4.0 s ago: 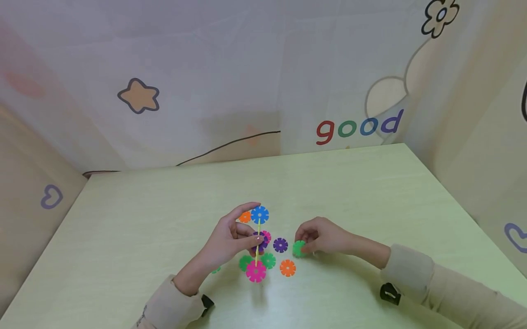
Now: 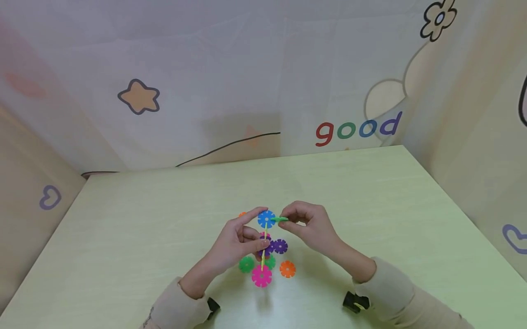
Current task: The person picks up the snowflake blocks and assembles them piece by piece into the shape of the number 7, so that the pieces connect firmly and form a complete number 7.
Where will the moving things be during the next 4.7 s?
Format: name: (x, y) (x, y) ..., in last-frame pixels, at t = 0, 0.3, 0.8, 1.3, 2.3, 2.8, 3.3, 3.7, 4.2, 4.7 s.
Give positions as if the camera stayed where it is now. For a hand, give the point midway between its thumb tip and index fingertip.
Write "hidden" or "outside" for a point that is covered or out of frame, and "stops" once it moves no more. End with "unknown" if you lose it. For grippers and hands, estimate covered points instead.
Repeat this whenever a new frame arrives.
multicolored snowflake block assembly: (265, 247) (261, 245) (254, 242) stops
green snowflake block: (280, 219) (276, 218) (269, 215) stops
orange snowflake block: (287, 269) (287, 269) (287, 269) (287, 269) (287, 269) (288, 269) (289, 268) (292, 257) (292, 243) (292, 225)
left hand: (271, 221) (267, 219) (260, 217) stops
right hand: (281, 217) (285, 217) (289, 225) (287, 241) (288, 262) (290, 262) (290, 261) (291, 249) (291, 236) (291, 219)

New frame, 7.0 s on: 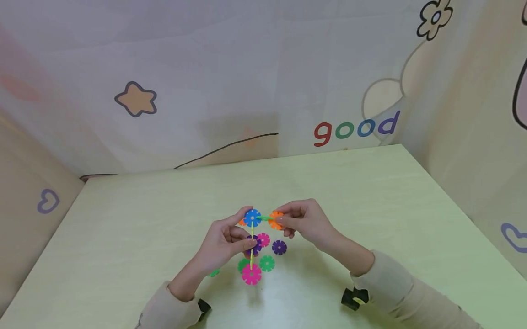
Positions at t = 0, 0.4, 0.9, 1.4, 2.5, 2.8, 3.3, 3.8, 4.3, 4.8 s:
multicolored snowflake block assembly: (253, 245) (250, 245) (243, 242) (232, 238) (221, 231) (222, 231) (222, 233) (223, 233) (225, 235) (228, 238)
green snowflake block: (264, 218) (264, 218) (256, 216) (244, 211) (231, 204) (233, 204) (233, 206) (234, 207) (236, 208) (239, 210)
orange snowflake block: (277, 220) (276, 220) (269, 218) (257, 212) (244, 204) (245, 204) (245, 206) (247, 206) (249, 208) (252, 211)
purple snowflake block: (279, 248) (279, 248) (279, 248) (279, 248) (279, 248) (281, 249) (285, 248) (284, 239) (282, 228) (279, 219)
left hand: (258, 219) (257, 219) (249, 217) (238, 213) (226, 207) (227, 207) (228, 208) (230, 208) (231, 210) (234, 212)
right hand: (276, 214) (276, 213) (279, 215) (282, 223) (280, 242) (283, 243) (287, 242) (287, 236) (285, 225) (283, 216)

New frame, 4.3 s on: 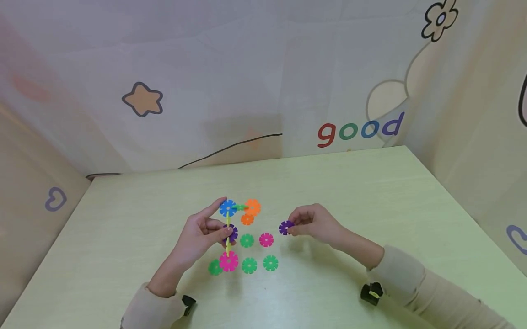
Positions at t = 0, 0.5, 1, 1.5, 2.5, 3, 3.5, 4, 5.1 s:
multicolored snowflake block assembly: (229, 234) (232, 237) (237, 240) (239, 240) (237, 246) (236, 247) (238, 248) (235, 245) (212, 239)
green snowflake block: (240, 207) (243, 209) (250, 214) (251, 215) (249, 220) (248, 223) (248, 223) (245, 221) (220, 213)
orange snowflake block: (253, 207) (256, 210) (262, 214) (264, 215) (261, 221) (260, 223) (260, 223) (257, 222) (233, 213)
purple snowflake block: (286, 228) (284, 218) (279, 215) (280, 215) (277, 220) (275, 223) (273, 223) (271, 222) (246, 211)
left hand: (235, 209) (239, 212) (243, 215) (246, 216) (260, 218) (261, 221) (262, 221) (260, 219) (238, 212)
right hand: (289, 225) (287, 216) (282, 214) (282, 215) (277, 220) (276, 223) stops

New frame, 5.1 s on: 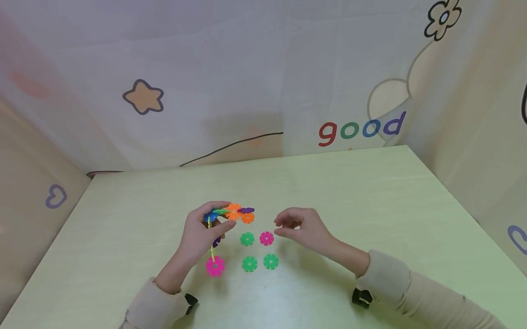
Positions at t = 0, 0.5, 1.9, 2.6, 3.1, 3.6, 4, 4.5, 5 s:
green snowflake block: (271, 261) (271, 261) (274, 264) (277, 267) (276, 247) (274, 224) (270, 212) (267, 210) (265, 211)
right hand: (276, 224) (270, 246) (278, 256) (279, 254) (281, 241) (281, 224) (278, 213) (274, 211) (272, 213)

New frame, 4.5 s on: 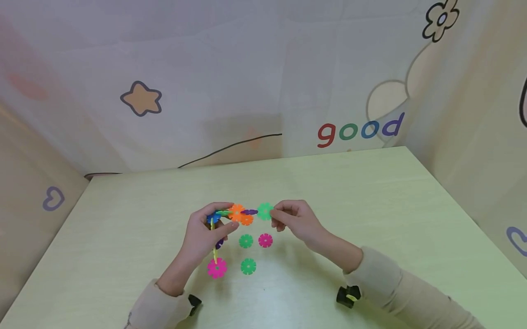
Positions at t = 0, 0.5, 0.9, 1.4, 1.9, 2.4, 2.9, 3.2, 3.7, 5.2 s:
multicolored snowflake block assembly: (215, 239) (215, 241) (215, 241) (216, 242) (217, 242) (220, 240) (226, 246) (224, 250) (222, 254) (220, 256)
green snowflake block: (224, 213) (224, 215) (225, 216) (225, 217) (226, 217) (229, 216) (231, 224) (231, 228) (231, 230) (225, 233)
orange snowflake block: (237, 213) (238, 215) (237, 216) (238, 217) (238, 217) (241, 215) (242, 219) (242, 223) (242, 226) (235, 229)
left hand: (241, 211) (241, 214) (241, 215) (241, 216) (242, 216) (237, 203) (233, 201) (238, 204) (242, 210) (240, 217)

